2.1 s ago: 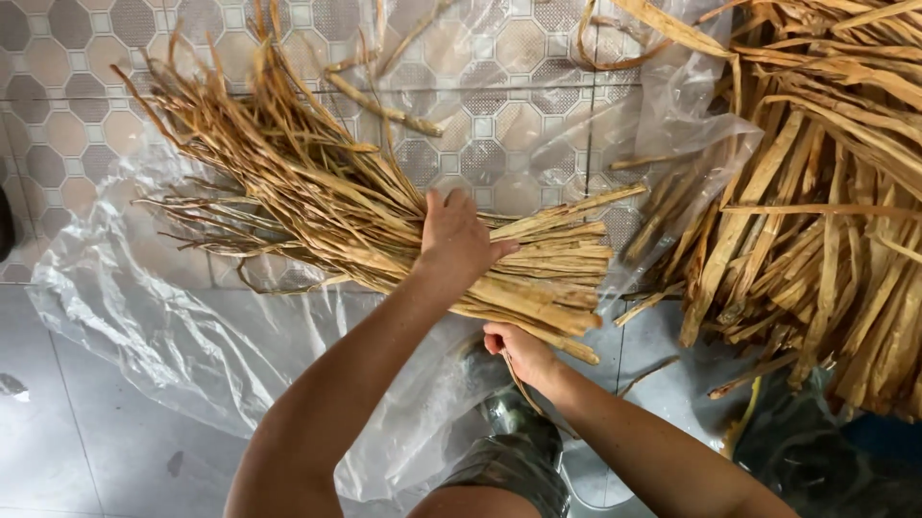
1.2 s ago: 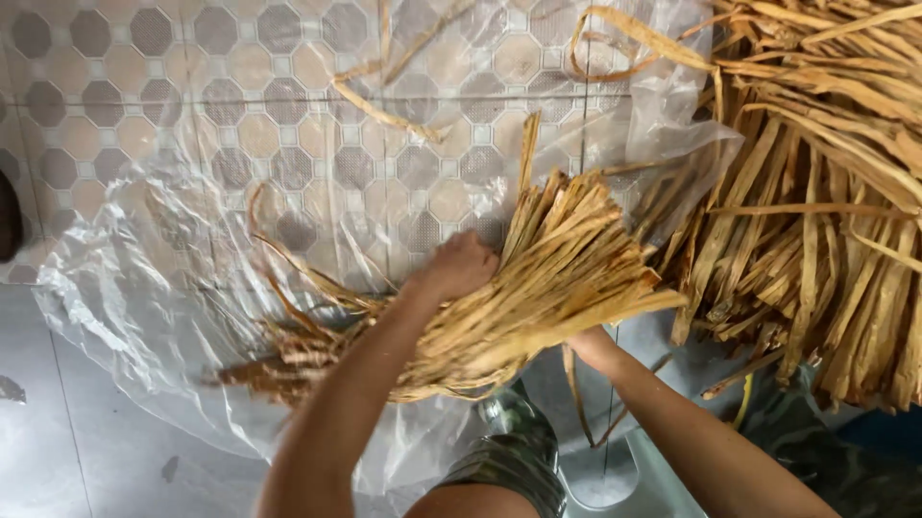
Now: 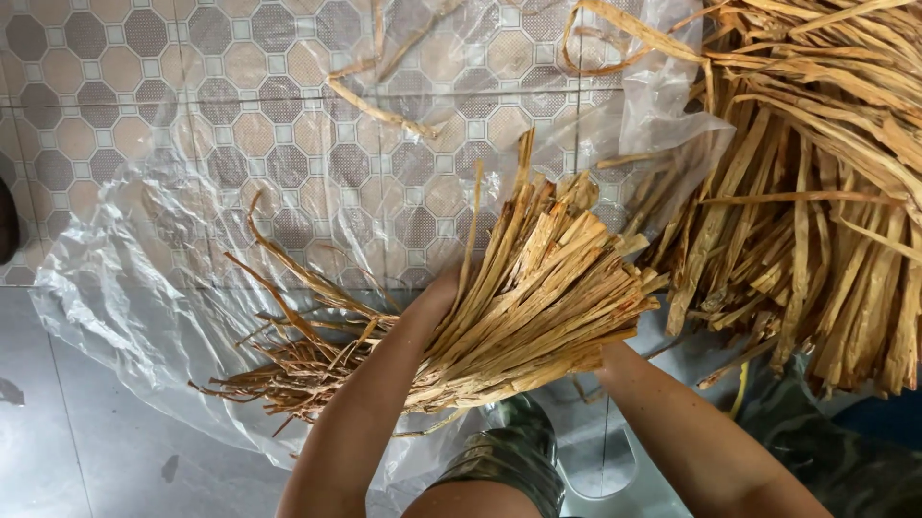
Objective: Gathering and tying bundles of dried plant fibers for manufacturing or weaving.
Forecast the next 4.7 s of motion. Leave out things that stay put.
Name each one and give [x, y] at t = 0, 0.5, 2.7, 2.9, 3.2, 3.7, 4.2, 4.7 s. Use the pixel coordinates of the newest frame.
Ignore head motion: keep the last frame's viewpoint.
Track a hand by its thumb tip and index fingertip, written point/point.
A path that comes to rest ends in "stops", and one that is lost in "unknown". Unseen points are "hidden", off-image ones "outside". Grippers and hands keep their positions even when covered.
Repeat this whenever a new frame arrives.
bundle of dried fibers: [468, 331] [474, 330] [433, 333] [422, 378] [422, 378] [422, 378] [378, 433] [374, 409]
single dried fiber strand: [579, 388] hidden [573, 424] [573, 424] [427, 208] [468, 200] [493, 301] [488, 282]
left hand: [486, 263]/[494, 274] [466, 251]/[471, 230] [535, 329]/[506, 246] [582, 400]/[586, 328] [440, 203]/[434, 200] [480, 204]/[472, 216] [482, 271]/[483, 265] [494, 284]/[491, 272]

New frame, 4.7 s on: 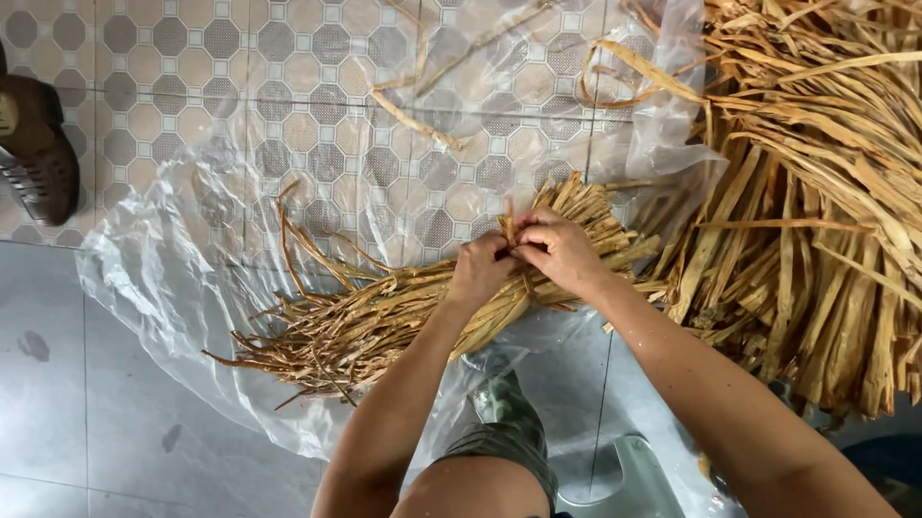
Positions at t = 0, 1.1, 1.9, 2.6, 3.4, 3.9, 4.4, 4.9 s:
bundle of dried fibers: [432, 305] [416, 293] [418, 291] [418, 297] [427, 297] [427, 296] [430, 294] [432, 258]
single dried fiber strand: [516, 252] [517, 249] [523, 267] [520, 274] [517, 270] [521, 266] [524, 273] [503, 238]
left hand: [517, 261]/[516, 251] [529, 263]/[516, 249] [524, 261]/[525, 253] [529, 273]/[519, 251] [506, 272]/[510, 262] [509, 273]/[508, 268] [517, 272]/[507, 269] [536, 346]/[521, 336]
right hand: [518, 253]/[518, 242] [533, 241]/[524, 228] [532, 254]/[539, 273] [511, 258]/[527, 269] [531, 269]/[540, 263] [532, 264]/[537, 256] [537, 295]/[537, 240] [534, 268]/[515, 205]

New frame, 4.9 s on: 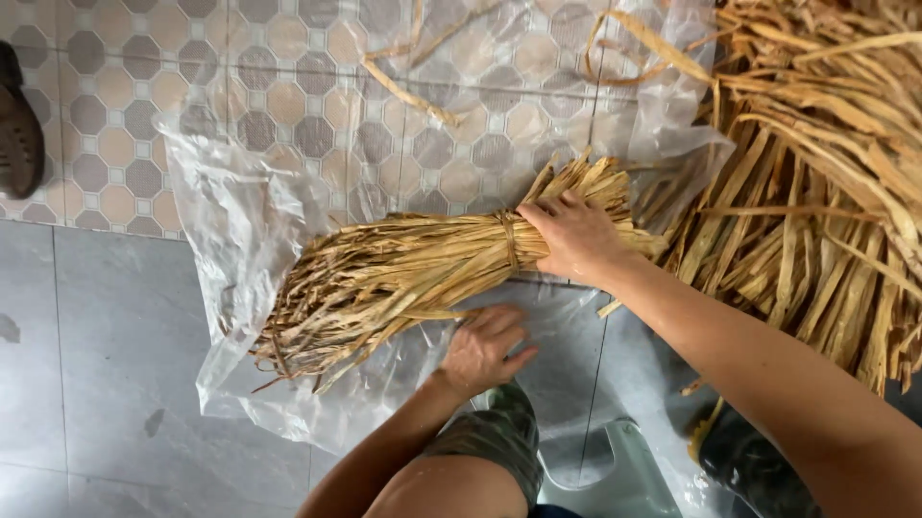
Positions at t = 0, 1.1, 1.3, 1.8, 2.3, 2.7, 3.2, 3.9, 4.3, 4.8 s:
bundle of dried fibers: [439, 262] outside [455, 31] [486, 2] [599, 21] stops
bunch of dried fibers: hidden hidden hidden hidden hidden [918, 209] [894, 235] [877, 229] [872, 213] hidden
single dried fiber strand: [510, 242] [550, 153] [560, 132] [614, 122] [688, 108] stops
left hand: [540, 350]/[524, 340] [167, 242]/[186, 221] [128, 354]/[148, 340] [103, 345]/[122, 319] unknown
right hand: [539, 271]/[522, 207] [632, 20]/outside [555, 157]/[598, 107] [564, 166]/[605, 100] outside outside outside [877, 310]/[871, 278] [846, 315]/[855, 269] outside

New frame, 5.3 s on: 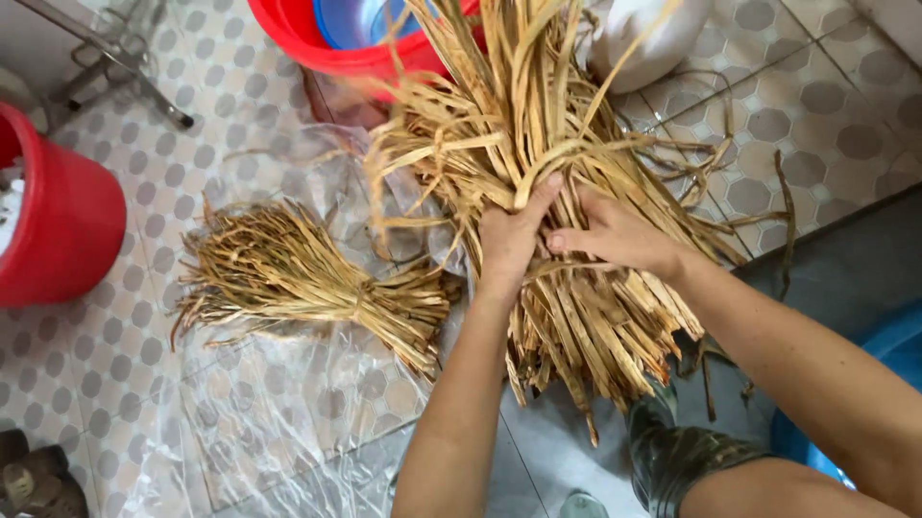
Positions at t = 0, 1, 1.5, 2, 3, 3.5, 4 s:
bunch of dried fibers: [519, 144] [362, 192] [325, 242] [385, 296] [448, 168] [394, 258] [169, 359]
left hand: [563, 186]/[548, 200] [400, 144]/[404, 141] [362, 189]/[362, 188] [436, 286]/[440, 264] [548, 204]/[527, 193] [440, 209]/[440, 206] [285, 312]/[289, 315]
right hand: [548, 239]/[552, 177] [510, 198]/[532, 118] [555, 244]/[547, 243] [525, 262]/[515, 268] [553, 243]/[549, 229] [518, 271]/[521, 228] [499, 298]/[496, 287]

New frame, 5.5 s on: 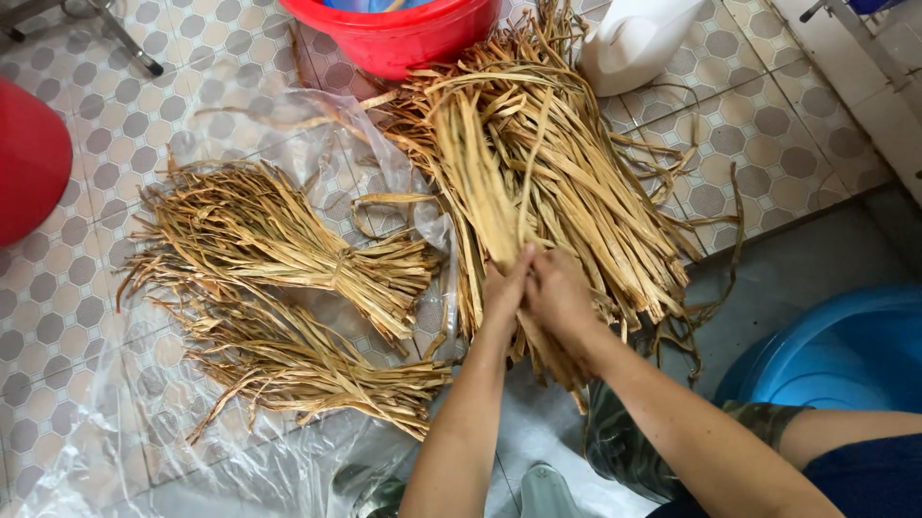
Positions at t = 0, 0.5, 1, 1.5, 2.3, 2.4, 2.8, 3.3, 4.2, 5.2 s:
bunch of dried fibers: [497, 223] [493, 233] [457, 276] [400, 187] [492, 196] [488, 190] [477, 226] [471, 244] [178, 269] [317, 329]
left hand: [529, 245]/[522, 264] [503, 258]/[482, 273] [474, 300]/[479, 303] [457, 223]/[418, 215] [525, 228]/[488, 216] [514, 215]/[488, 225] [490, 261]/[507, 254] [505, 279]/[505, 264] [201, 259]/[227, 235] [382, 349]/[373, 357]
right hand: [526, 276]/[520, 261] [506, 295]/[519, 263] [479, 312]/[492, 292] [451, 276]/[449, 184] [509, 258]/[514, 221] [507, 247]/[516, 226] [491, 250]/[508, 252] [476, 257]/[490, 232] [455, 225]/[434, 251] [409, 343]/[408, 316]

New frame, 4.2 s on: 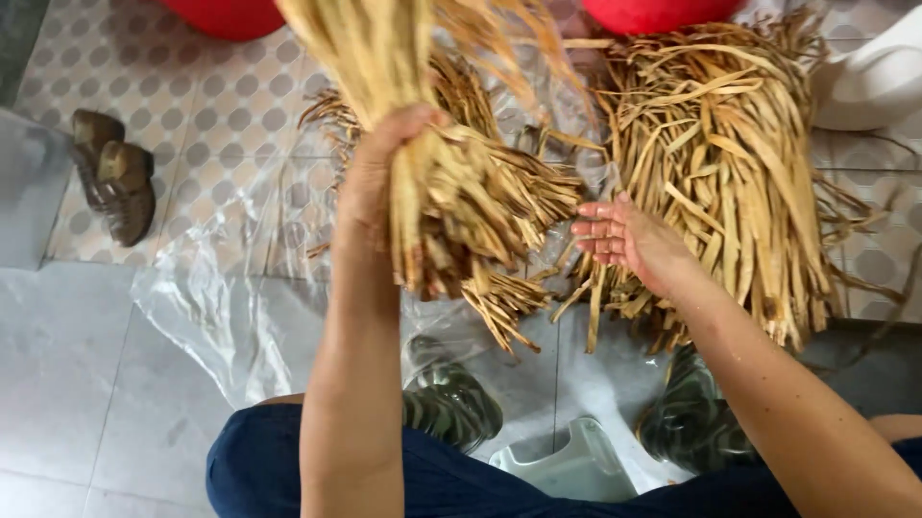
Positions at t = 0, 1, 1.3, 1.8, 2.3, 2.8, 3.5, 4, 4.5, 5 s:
bunch of dried fibers: [403, 122] [420, 245] [433, 237] [433, 246] [439, 252] [447, 259] [435, 256] [429, 259] [428, 254] [433, 252]
flat dried fiber strand: hidden hidden hidden hidden [700, 163] [475, 54] hidden hidden hidden hidden
thin dried fiber strand: hidden hidden hidden hidden hidden hidden hidden hidden [482, 274] [527, 165]
left hand: [433, 119]/[445, 112] [472, 287]/[456, 292] [459, 294]/[471, 295] [479, 294]/[457, 312] [474, 294]/[456, 304] [467, 299]/[454, 307] [470, 304]/[460, 312] [471, 303]/[437, 314] [477, 309]/[455, 314] [483, 289]/[471, 305]
right hand: [623, 193]/[581, 212] [495, 293]/[503, 269] [490, 288]/[506, 281] [535, 276]/[533, 263] [673, 198]/[676, 196] [467, 158]/[450, 120] [499, 298]/[507, 287] [488, 329]/[475, 304] [491, 281]/[496, 277] [530, 160]/[527, 161]

